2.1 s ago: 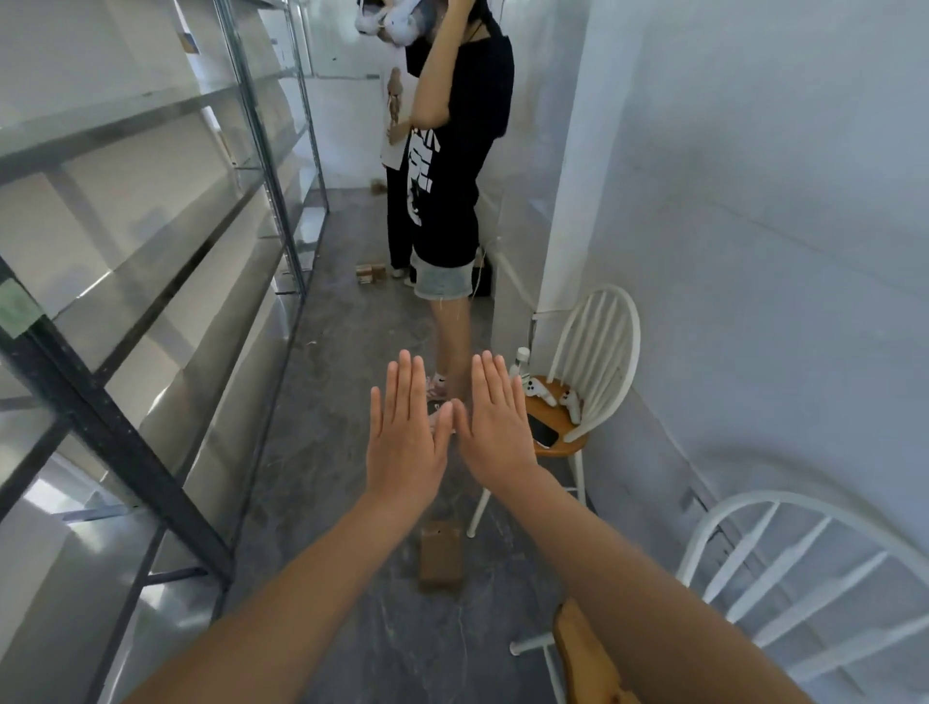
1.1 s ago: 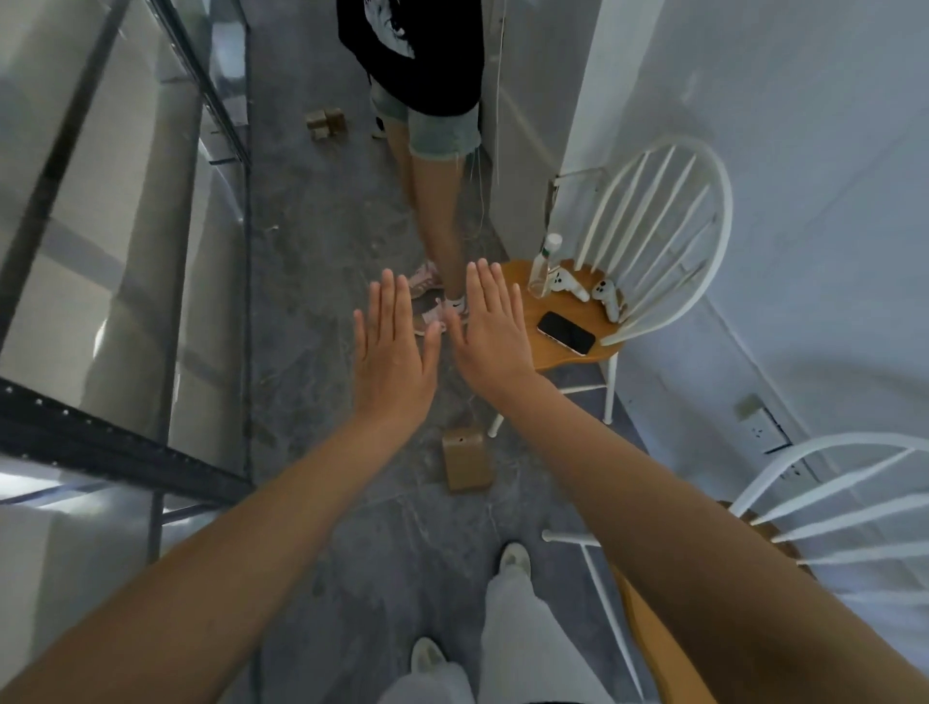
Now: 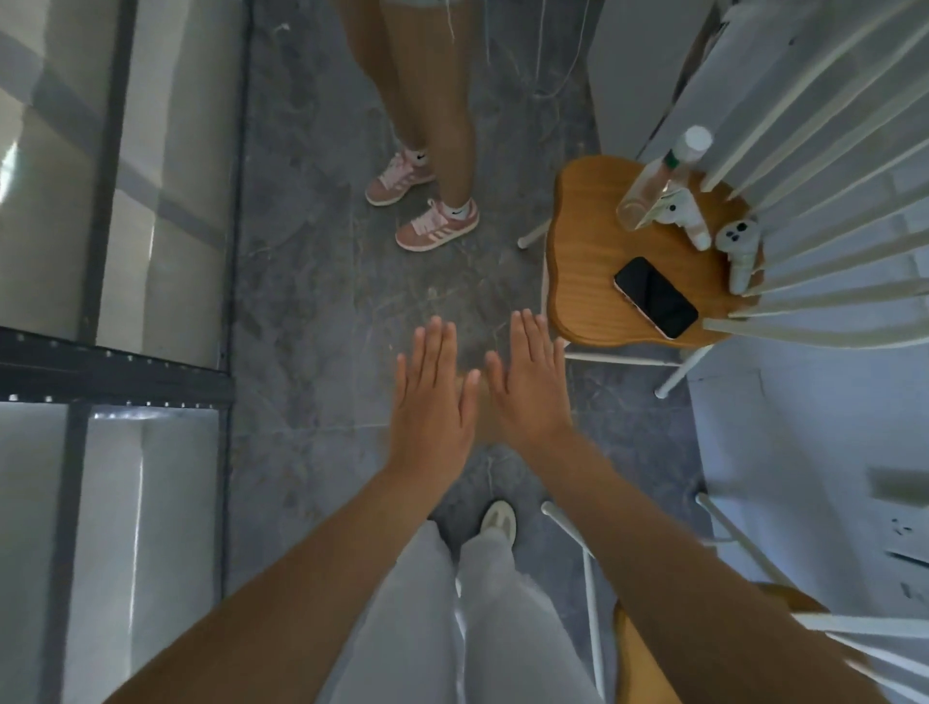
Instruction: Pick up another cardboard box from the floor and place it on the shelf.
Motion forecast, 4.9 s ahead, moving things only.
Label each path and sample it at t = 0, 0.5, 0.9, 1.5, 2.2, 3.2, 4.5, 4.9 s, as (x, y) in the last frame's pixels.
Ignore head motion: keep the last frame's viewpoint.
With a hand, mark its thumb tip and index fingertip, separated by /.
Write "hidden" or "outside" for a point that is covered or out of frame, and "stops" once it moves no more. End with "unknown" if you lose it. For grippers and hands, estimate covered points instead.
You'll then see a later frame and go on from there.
brown cardboard box with shipping label and green note: (488, 417) (488, 417) (474, 406) (455, 410) (300, 332) hidden hidden hidden
left hand: (467, 368)/(442, 320) (423, 399)/(411, 378) (445, 397)/(442, 396) (421, 404)/(427, 416) (210, 345)/(229, 347) unknown
right hand: (497, 349)/(522, 310) (492, 385)/(500, 371) (502, 394)/(503, 394) (482, 392)/(482, 393) (369, 296)/(354, 280) unknown

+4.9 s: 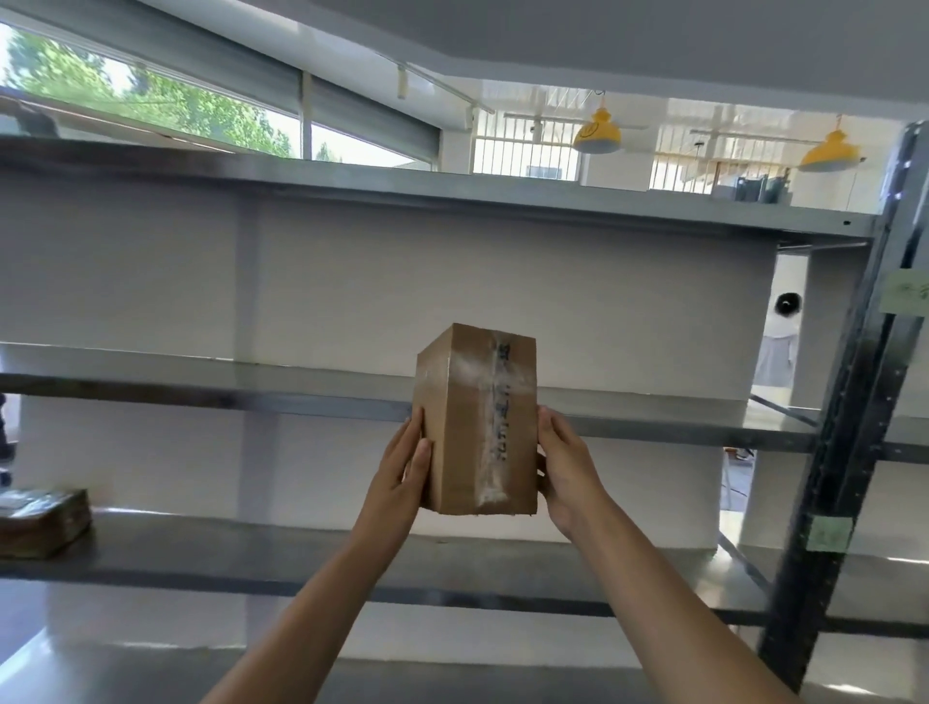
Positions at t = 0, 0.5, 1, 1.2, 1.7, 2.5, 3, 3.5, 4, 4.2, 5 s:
brown cardboard box with shipping label and green note: (476, 421) (455, 435) (432, 444) (413, 449) (410, 453) (399, 457) (400, 469) (410, 465) (408, 469) (412, 459) (400, 446)
left hand: (424, 437)/(421, 404) (396, 441)/(402, 409) (366, 441)/(388, 454) (357, 460)/(374, 470) (345, 453)/(357, 460) (384, 492)/(355, 442) (371, 495)/(360, 467) (347, 476)/(331, 453) (309, 480)/(321, 478) (311, 477)/(330, 468) (342, 483)/(298, 445)
right hand: (537, 409)/(515, 410) (524, 409)/(489, 422) (484, 418)/(472, 413) (461, 432)/(453, 421) (455, 434)/(436, 437) (439, 465)/(438, 424) (444, 458)/(455, 432) (470, 449)/(480, 450) (493, 469)/(486, 466) (483, 451)/(482, 427) (487, 443)/(487, 424)

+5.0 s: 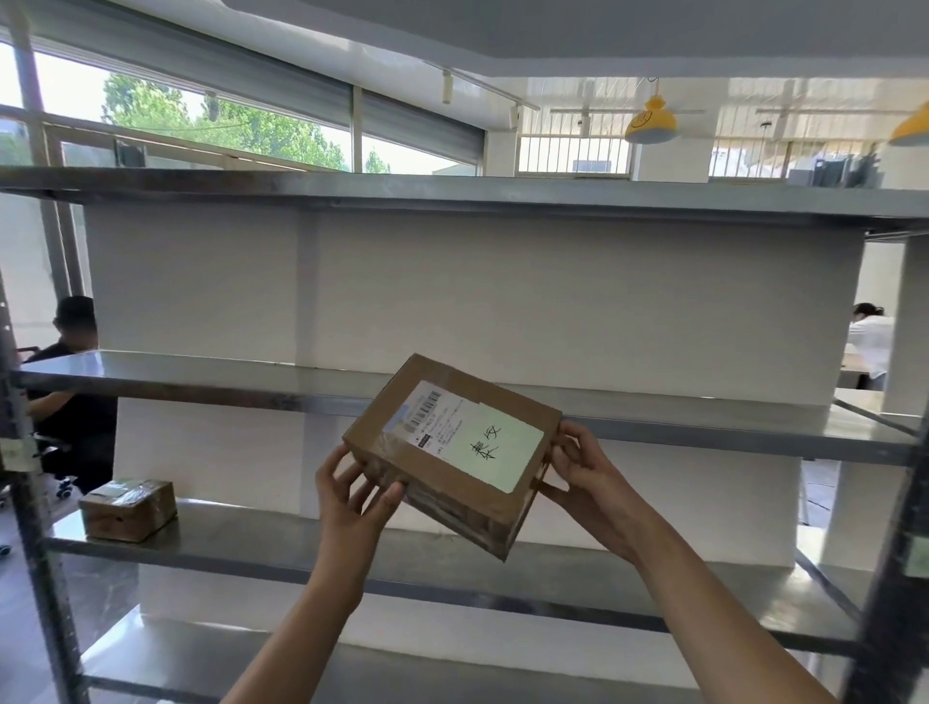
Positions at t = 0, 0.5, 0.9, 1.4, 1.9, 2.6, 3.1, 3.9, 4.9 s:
brown cardboard box with shipping label and green note: (454, 451) (462, 424) (457, 433) (472, 434) (442, 472) (209, 595) outside outside outside
left hand: (399, 487)/(358, 448) (404, 439)/(391, 403) (392, 460)/(387, 420) (398, 461)/(409, 435) (375, 521)/(377, 475) (96, 692)/(98, 633) outside outside outside
right hand: (542, 450)/(541, 431) (547, 418)/(522, 403) (530, 433)/(510, 420) (532, 440)/(516, 425) (501, 484)/(483, 465) (300, 553)/(273, 543) outside outside outside

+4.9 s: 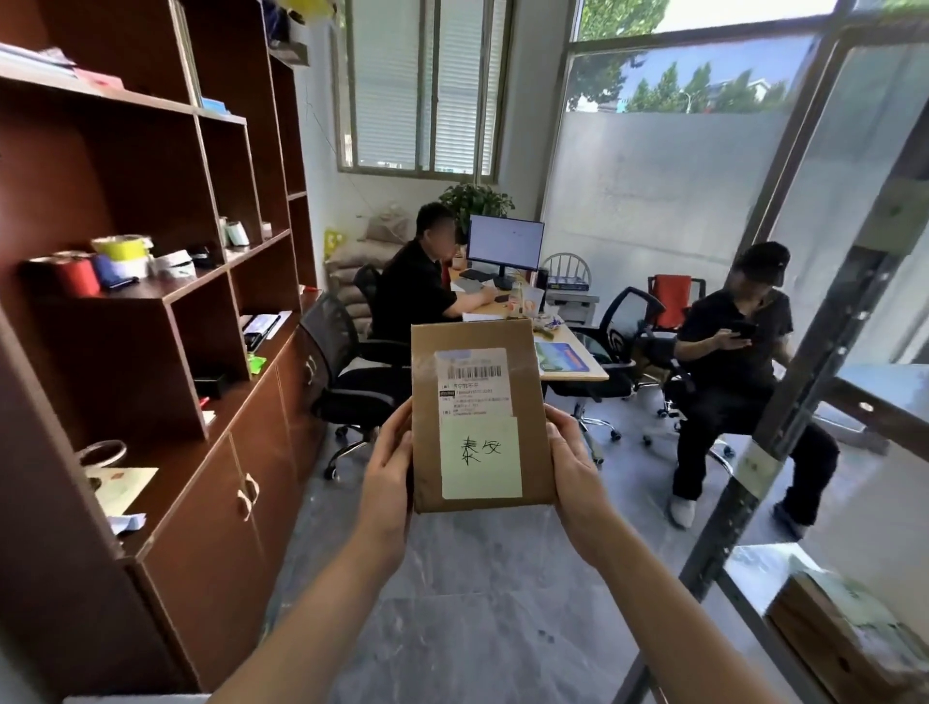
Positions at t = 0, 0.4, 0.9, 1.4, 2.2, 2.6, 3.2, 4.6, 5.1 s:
brown cardboard box with shipping label and green note: (480, 417) (439, 349) (499, 347) (583, 329) (709, 309) (760, 316) (866, 328) outside outside
left hand: (414, 426)/(422, 398) (387, 348)/(397, 328) (459, 340)/(470, 326) (547, 319)/(558, 305) (669, 299)/(691, 285) (716, 304)/(738, 282) (799, 311)/(827, 284) outside (910, 317)/outside
right hand: (543, 422)/(527, 405) (487, 360)/(479, 349) (535, 360)/(529, 352) (620, 336)/(621, 324) (755, 315)/(765, 297) (821, 328)/(828, 306) outside outside outside

